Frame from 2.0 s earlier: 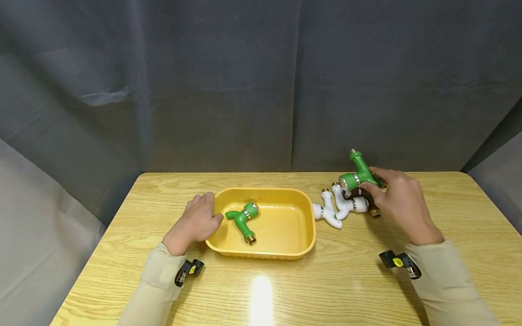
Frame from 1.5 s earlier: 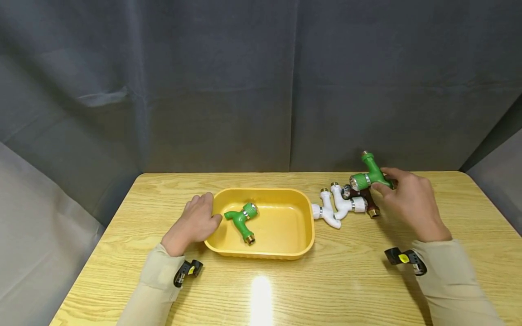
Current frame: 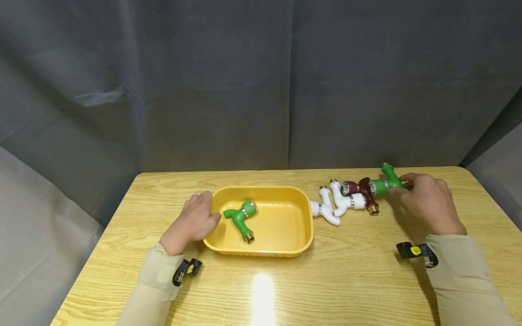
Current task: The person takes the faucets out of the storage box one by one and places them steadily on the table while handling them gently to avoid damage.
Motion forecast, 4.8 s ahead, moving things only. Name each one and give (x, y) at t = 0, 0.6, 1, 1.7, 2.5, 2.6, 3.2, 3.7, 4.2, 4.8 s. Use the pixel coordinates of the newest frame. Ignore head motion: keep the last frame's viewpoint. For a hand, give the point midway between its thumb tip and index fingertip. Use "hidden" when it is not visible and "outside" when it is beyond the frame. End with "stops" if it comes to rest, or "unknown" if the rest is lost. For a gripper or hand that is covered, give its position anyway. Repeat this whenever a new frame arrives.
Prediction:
right hand: (400, 184) (402, 187) (403, 189) (405, 194) (401, 186) (400, 184) (387, 180) (378, 178) (370, 180) unknown

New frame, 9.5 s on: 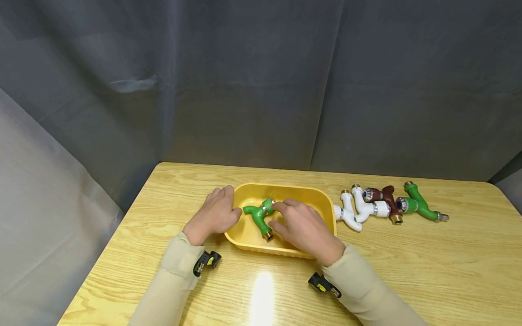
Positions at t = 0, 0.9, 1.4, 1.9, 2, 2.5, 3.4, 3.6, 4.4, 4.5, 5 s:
right hand: (278, 215) (270, 229) (272, 230) (278, 229) (278, 229) (279, 227) (273, 228) (273, 229) (279, 231) stops

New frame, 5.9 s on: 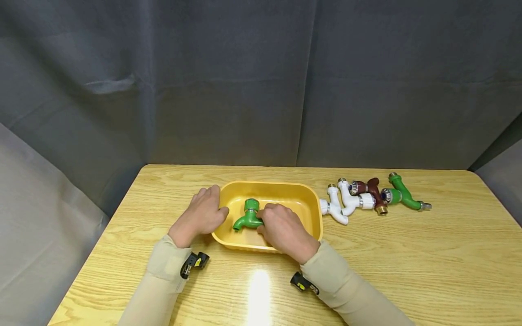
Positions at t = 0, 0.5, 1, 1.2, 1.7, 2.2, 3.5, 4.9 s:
green faucet with short spout: (250, 218) (249, 217) (249, 215) (247, 213) (248, 211) (248, 210) (257, 214) (274, 217)
right hand: (266, 224) (264, 222) (264, 220) (263, 219) (263, 217) (264, 215) (272, 219) (291, 221)

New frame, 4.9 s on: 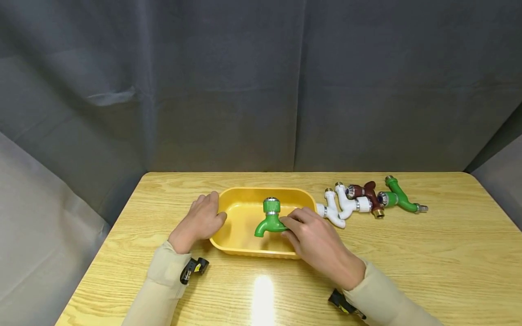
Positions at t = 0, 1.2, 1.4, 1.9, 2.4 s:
green faucet with short spout: (272, 221) (287, 220) (294, 217) (308, 214) hidden
right hand: (288, 225) (305, 223) (310, 221) (325, 217) unknown

